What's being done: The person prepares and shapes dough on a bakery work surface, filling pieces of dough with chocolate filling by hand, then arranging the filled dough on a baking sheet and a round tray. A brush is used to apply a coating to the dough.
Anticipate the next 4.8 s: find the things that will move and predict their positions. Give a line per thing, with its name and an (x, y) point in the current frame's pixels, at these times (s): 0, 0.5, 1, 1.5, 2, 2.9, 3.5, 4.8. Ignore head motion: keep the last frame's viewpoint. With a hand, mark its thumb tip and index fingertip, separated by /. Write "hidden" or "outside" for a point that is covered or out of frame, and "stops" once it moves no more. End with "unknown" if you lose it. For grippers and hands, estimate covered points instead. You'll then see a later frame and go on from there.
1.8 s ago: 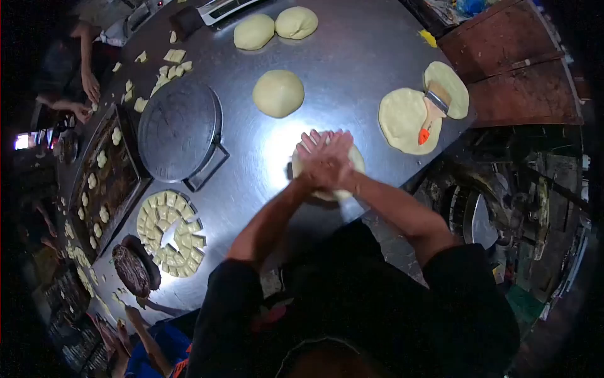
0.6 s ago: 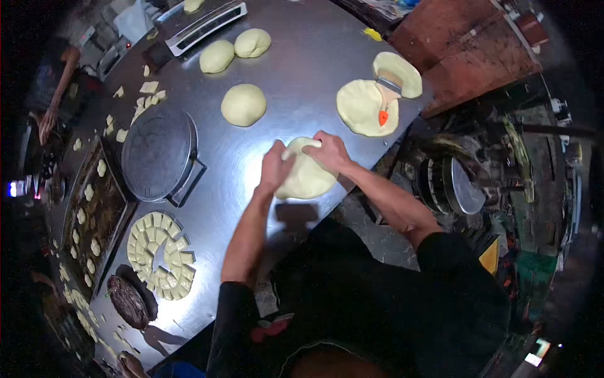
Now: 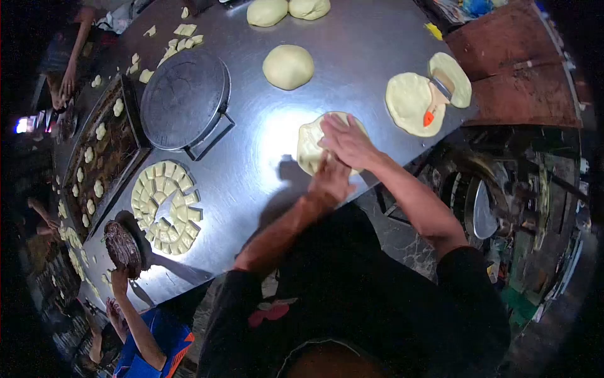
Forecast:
pale dough portion: (330, 145) (337, 144) (333, 148) (329, 143) (333, 139) (334, 144) (334, 153) (408, 30)
pale dough portion: (288, 67) (288, 67) (288, 67) (288, 67) (288, 67) (288, 67) (288, 67) (300, 81)
left hand: (354, 182)/(352, 157) (357, 208)/(360, 179) (339, 211)/(337, 181) (336, 124)/(334, 97) (311, 154)/(310, 128) (337, 192)/(340, 165) (321, 135)/(314, 119) (309, 83)/(296, 74)
right hand: (326, 143)/(325, 121) (276, 137)/(286, 106) (337, 162)/(343, 134) (332, 117)/(337, 91) (361, 152)/(359, 131) (346, 181)/(345, 159) (348, 138)/(355, 124) (323, 118)/(322, 102)

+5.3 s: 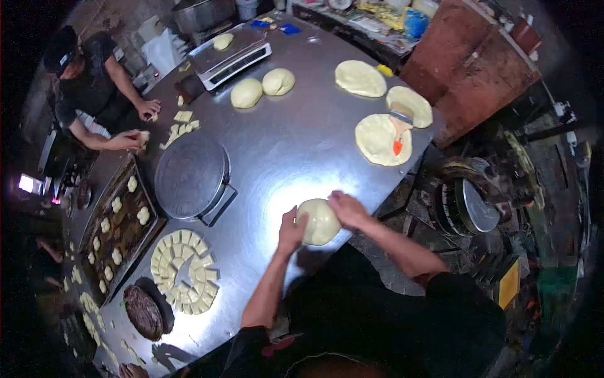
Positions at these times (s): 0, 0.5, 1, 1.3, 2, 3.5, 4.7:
pale dough portion: (317, 221) (320, 222) (314, 206) (319, 213) (319, 191) (320, 202) (320, 199)
left hand: (302, 214)/(292, 209) (339, 220)/(335, 197) (317, 227)/(306, 204) (320, 248)/(318, 230) (309, 221)/(313, 206) (315, 191)/(304, 170) (305, 222)/(303, 215)
right hand: (325, 197)/(333, 189) (335, 197)/(310, 193) (313, 200)/(303, 182) (331, 227)/(323, 210) (347, 199)/(343, 192) (310, 183)/(312, 165) (346, 217)/(341, 205)

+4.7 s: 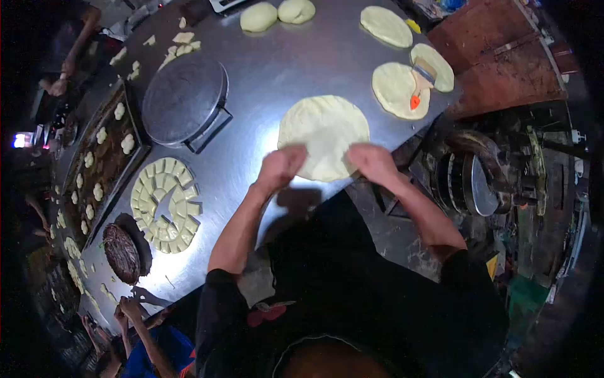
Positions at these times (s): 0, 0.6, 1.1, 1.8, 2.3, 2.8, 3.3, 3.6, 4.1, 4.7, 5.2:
pale dough portion: (324, 137) (327, 139) (345, 43) stops
pale dough portion: (296, 10) (296, 10) (296, 10) (285, 28) (290, 166) (284, 176) (281, 159) (284, 170) (279, 150) (289, 147) (282, 153)
left hand: (305, 158)/(303, 151) (315, 105)/(308, 103) (332, 77)/(337, 67) (257, 144)/(253, 140) (284, 159)/(266, 150) (319, 178)/(301, 154) (279, 184)/(258, 161) (293, 213)/(286, 191) (259, 138)/(245, 134) (321, 203)/(312, 172) (322, 196)/(314, 172)
right hand: (350, 161)/(346, 147) (350, 107)/(358, 101) (377, 56)/(376, 54) (280, 28)/(287, 17) (293, 143)/(295, 135) (276, 185)/(265, 163) (266, 169)/(253, 149) (304, 191)/(292, 178) (293, 134)/(300, 124) (270, 135)/(265, 111) (225, 171)/(225, 140)

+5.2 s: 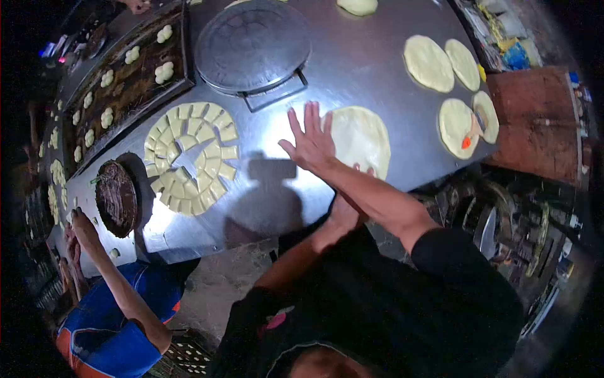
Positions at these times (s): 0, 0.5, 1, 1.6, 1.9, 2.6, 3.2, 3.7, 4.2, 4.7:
pale dough portion: (353, 147) (350, 149) (352, 144) (352, 150) (354, 151) (378, 107) (371, 55) stops
pale dough portion: (358, 5) (358, 5) (358, 5) (358, 5) (358, 5) (358, 5) (358, 5) (338, 90) (346, 173) (348, 153)
left hand: (374, 202)/(375, 177) (340, 179)/(333, 165) (344, 143)/(343, 110) (348, 214)/(356, 189) (337, 136)/(328, 116) (371, 78)/(363, 67) (302, 190)/(304, 179) (295, 98)/(293, 86) (348, 163)/(342, 150) (333, 141)/(332, 115)
right hand: (282, 142)/(294, 110) (369, 150)/(372, 133) (365, 129)/(364, 107) (356, 186)/(356, 164) (383, 137)/(385, 131) (423, 98)/(426, 90) outside (338, 78)/(325, 48) (361, 158)/(364, 151) (333, 155)/(338, 123)

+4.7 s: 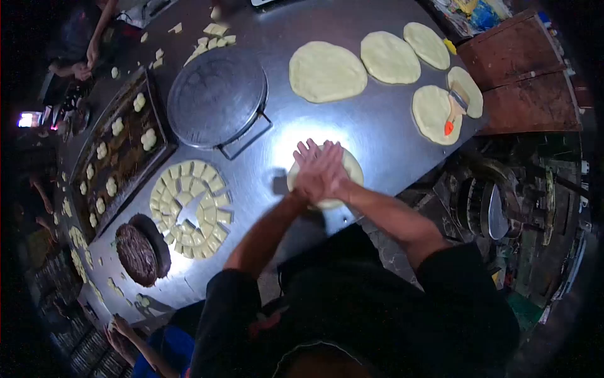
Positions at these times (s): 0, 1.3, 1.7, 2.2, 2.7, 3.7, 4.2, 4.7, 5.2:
pale dough portion: (325, 177) (335, 173) (337, 170) (335, 171) (334, 172) (336, 170) (334, 173) (376, 125) (377, 125)
left hand: (302, 173)/(298, 146) (333, 213)/(336, 196) (356, 227)/(356, 198) (357, 226)/(353, 201) (334, 165)/(328, 142) (319, 183)/(313, 167) (332, 161)/(326, 151) (358, 171)/(365, 158) (271, 278)/(264, 271)
right hand: (308, 184)/(305, 153) (360, 193)/(359, 185) (316, 159)/(316, 132) (276, 173)/(282, 141) (330, 160)/(334, 140) (363, 182)/(364, 174) (365, 158)/(375, 149) (407, 154)/(402, 140) (235, 159)/(239, 144)

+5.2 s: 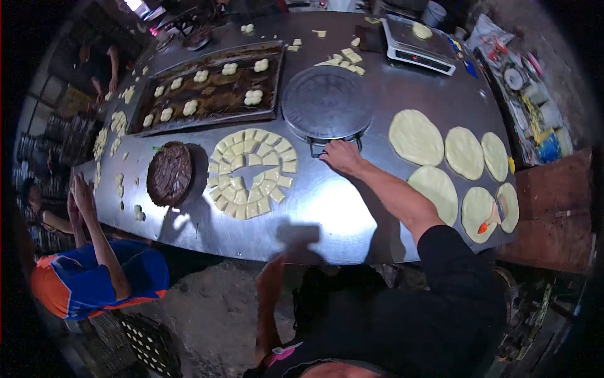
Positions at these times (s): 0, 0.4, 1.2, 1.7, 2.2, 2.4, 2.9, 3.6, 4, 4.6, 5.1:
round metal pan with handle: (327, 103) (346, 59) (345, 226) (331, 217) (354, 210) (354, 211) (354, 213) (350, 215) (347, 209) (359, 210) (359, 210)
brush with orange-tipped handle: (494, 215) (494, 215) (494, 215) (496, 217) (360, 252) (366, 183) (358, 257) (344, 185) (352, 217) (460, 140) (465, 142)
left hand: (284, 268)/(282, 259) (248, 287)/(248, 281) (293, 220)/(290, 205) (289, 211)/(286, 198) (307, 187)/(305, 184) (309, 185)/(308, 183) (309, 182)/(309, 177) (305, 186)/(305, 180) (299, 185)/(299, 182) (421, 209)/(424, 203) (481, 198)/(480, 190)
right hand: (321, 158)/(329, 150) (364, 55)/(377, 61) (410, 251)/(398, 258) (487, 227)/(489, 220) (365, 269)/(357, 259) (344, 226)/(343, 212) (371, 259)/(369, 256) (344, 200)/(344, 190) (351, 238)/(351, 231) (464, 161)/(466, 142) (492, 215)/(494, 205)

